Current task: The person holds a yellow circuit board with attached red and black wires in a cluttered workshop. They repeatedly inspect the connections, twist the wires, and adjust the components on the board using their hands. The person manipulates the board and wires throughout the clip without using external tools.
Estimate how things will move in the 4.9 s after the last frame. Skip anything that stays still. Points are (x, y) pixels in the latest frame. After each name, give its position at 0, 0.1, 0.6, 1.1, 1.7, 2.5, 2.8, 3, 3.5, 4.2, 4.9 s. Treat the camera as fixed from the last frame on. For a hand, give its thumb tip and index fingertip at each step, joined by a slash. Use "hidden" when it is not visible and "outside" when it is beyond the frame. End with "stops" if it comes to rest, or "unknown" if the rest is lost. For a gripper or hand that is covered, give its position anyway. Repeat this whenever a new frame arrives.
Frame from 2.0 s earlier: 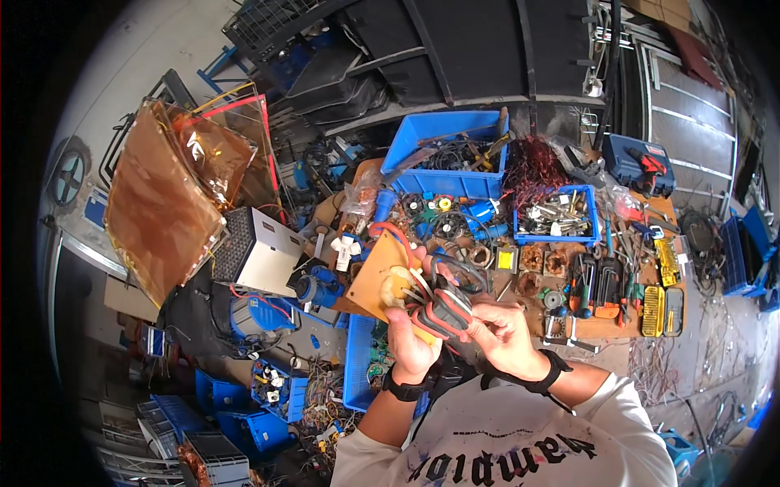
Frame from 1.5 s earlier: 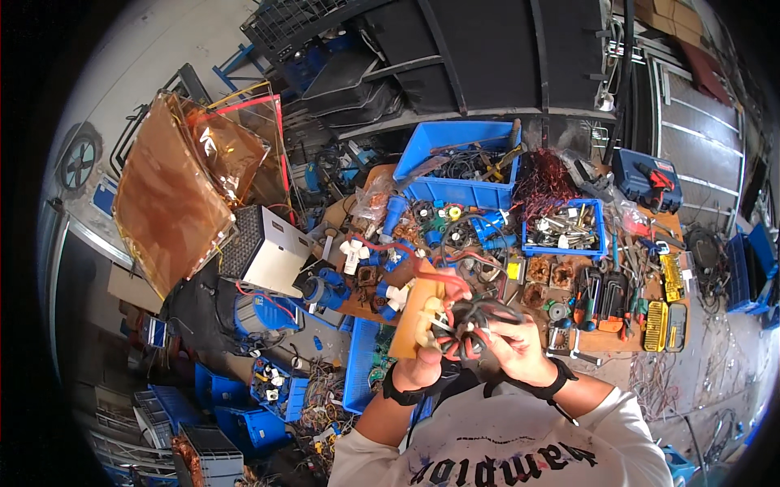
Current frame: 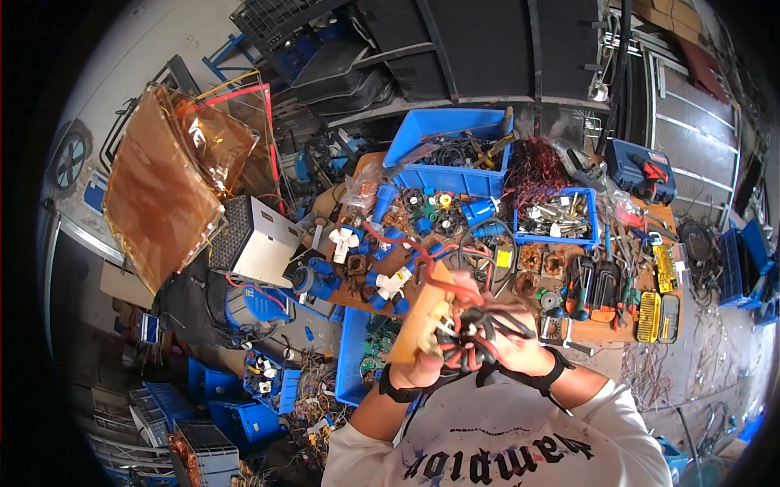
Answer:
yellow circuit board with coil and red and black wires: (439, 323) (431, 311) (418, 301) (423, 301) (411, 288) (424, 284) (412, 280) (413, 283) (418, 292) (432, 298) (419, 294)
left hand: (431, 365)/(464, 276) (419, 349)/(448, 261) (391, 335)/(429, 257) (410, 334)/(433, 260) (388, 311)/(409, 243) (405, 303)/(421, 248) (392, 298)/(410, 244) (391, 302)/(416, 246) (398, 318)/(418, 254) (442, 328)/(425, 260) (436, 315)/(414, 259)
right hand: (477, 336)/(470, 329) (474, 330)/(463, 319) (468, 327)/(450, 322) (464, 327)/(451, 314) (469, 326)/(462, 329) (460, 325)/(455, 320) (470, 317)/(468, 306) (471, 316)/(470, 311) (468, 318)/(467, 313) (488, 323)/(487, 300) (492, 310)/(495, 304)

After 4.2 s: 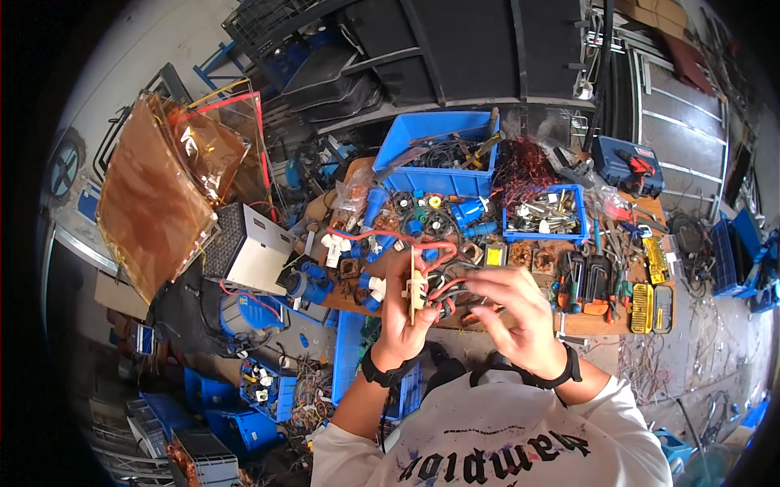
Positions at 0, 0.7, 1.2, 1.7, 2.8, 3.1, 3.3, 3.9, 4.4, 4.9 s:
yellow circuit board with coil and red and black wires: (423, 286) (410, 285) (437, 286) (384, 255) (377, 234) (374, 233) (359, 219) (333, 243) (325, 255) (294, 239)
left hand: (433, 314)/(415, 251) (427, 304)/(404, 251) (452, 306)/(426, 253) (395, 267)/(378, 238) (386, 253)/(381, 212) (386, 254)/(378, 211) (366, 237)/(370, 202) (347, 265)/(342, 223) (340, 272)/(326, 232) (298, 241)/(304, 223)
right hand: (478, 309)/(476, 286) (482, 298)/(485, 292) (468, 314)/(472, 302) (488, 268)/(480, 275) (407, 249)/(414, 250) (450, 244)/(448, 255) (472, 244)/(463, 256) (422, 281)/(430, 279) (378, 267)/(386, 267) (462, 256)/(454, 267)

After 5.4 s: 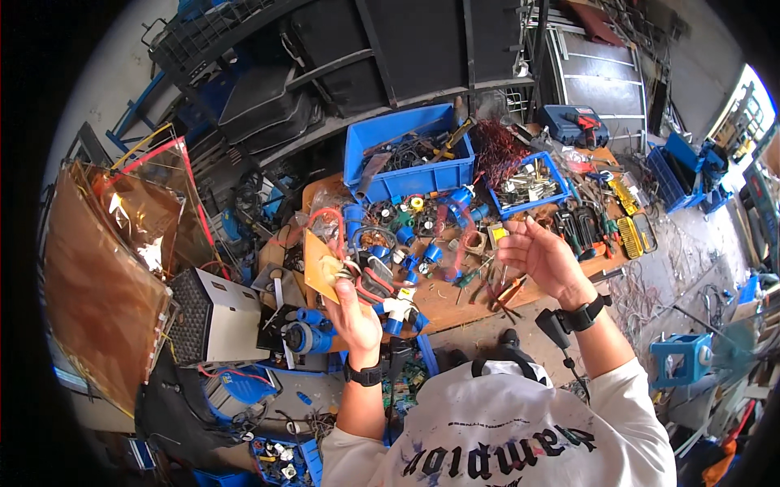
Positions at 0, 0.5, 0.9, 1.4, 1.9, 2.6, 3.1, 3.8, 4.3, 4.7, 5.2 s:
yellow circuit board with coil and red and black wires: (339, 270) (351, 265) (364, 266) (386, 271) (390, 268) (392, 268) (398, 273) (381, 280) (401, 271) (414, 273) (433, 279)
left hand: (335, 282)/(323, 246) (348, 272)/(339, 243) (365, 274)/(347, 242) (379, 282)/(379, 239) (384, 284)/(383, 238) (386, 283)/(382, 239) (401, 294)/(385, 242) (357, 293)/(373, 244) (392, 290)/(397, 244) (431, 293)/(395, 241) (456, 289)/(415, 242)
right hand: (533, 218)/(509, 227) (453, 288)/(445, 253) (446, 294)/(438, 262) (458, 305)/(451, 293) (459, 305)/(456, 301) (469, 299)/(465, 283) (468, 315)/(466, 307) (470, 304)/(470, 300) (465, 301)/(465, 299) (498, 282)/(490, 269) (462, 291)/(463, 265)

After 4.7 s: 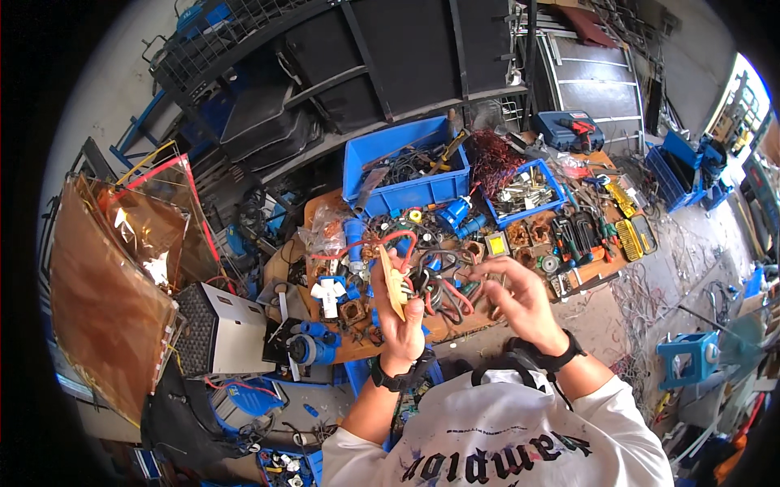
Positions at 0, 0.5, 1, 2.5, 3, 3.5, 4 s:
yellow circuit board with coil and red and black wires: (402, 284) (421, 289) (397, 277) (380, 281) (367, 284) (348, 281) (348, 285)
left hand: (417, 302)/(383, 254) (444, 298)/(403, 255) (412, 284)/(374, 248) (395, 287)/(364, 258) (378, 286)/(351, 264) (356, 284)/(343, 268) (358, 287)/(338, 268)
right hand: (484, 289)/(475, 277) (448, 300)/(450, 275) (452, 294)/(459, 294) (554, 231)/(546, 263) (546, 237)/(532, 254) (565, 231)/(550, 234) (543, 252)/(531, 267)

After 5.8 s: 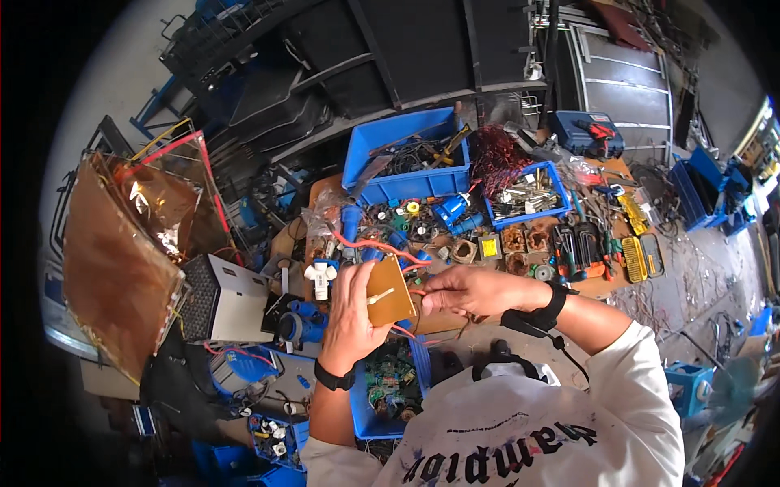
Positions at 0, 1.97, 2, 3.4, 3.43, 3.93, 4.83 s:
yellow circuit board with coil and red and black wires: (389, 292) (354, 309) (353, 309) (369, 321) (370, 321) (374, 324) (415, 312)
left hand: (392, 309)/(369, 261) (352, 311)/(337, 290) (353, 313)/(338, 290) (358, 343)/(356, 292) (360, 344)/(358, 292) (366, 354)/(347, 299) (438, 347)/(402, 287)
right hand: (426, 303)/(433, 313) (432, 324)/(416, 297) (434, 324)/(421, 303) (446, 329)/(457, 322) (447, 331)/(458, 323) (452, 317)/(441, 326) (464, 302)/(451, 305)

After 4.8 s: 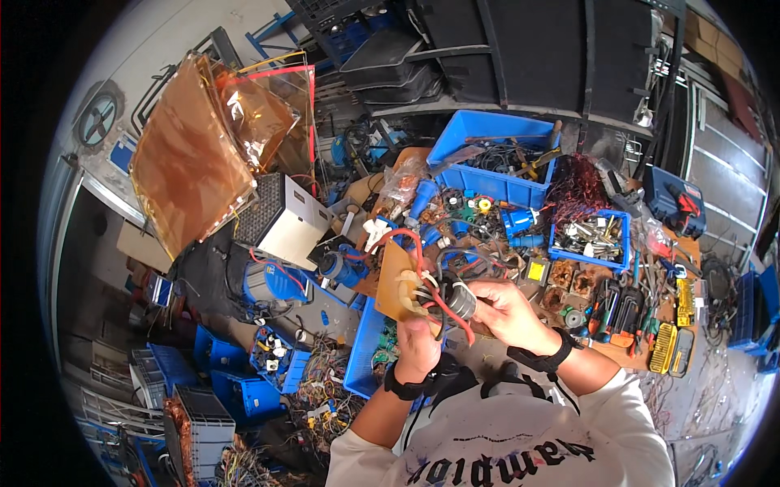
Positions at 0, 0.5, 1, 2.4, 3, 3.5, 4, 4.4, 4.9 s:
yellow circuit board with coil and red and black wires: (414, 291) (403, 279) (412, 288) (395, 290) (418, 284) (404, 279) (425, 276) (428, 276) (435, 280)
left hand: (408, 325)/(415, 266) (399, 300)/(399, 252) (407, 302)/(419, 263) (377, 312)/(395, 260) (424, 310)/(418, 262) (404, 301)/(403, 260) (437, 287)/(422, 250) (451, 285)/(410, 247) (452, 285)/(414, 255)
right hand: (462, 303)/(452, 300) (475, 309)/(465, 304) (461, 303)/(454, 297) (457, 310)/(449, 310) (459, 303)/(453, 300) (465, 305)/(456, 298) (475, 296)/(463, 288) (467, 285)/(471, 276) (464, 290)/(462, 300)

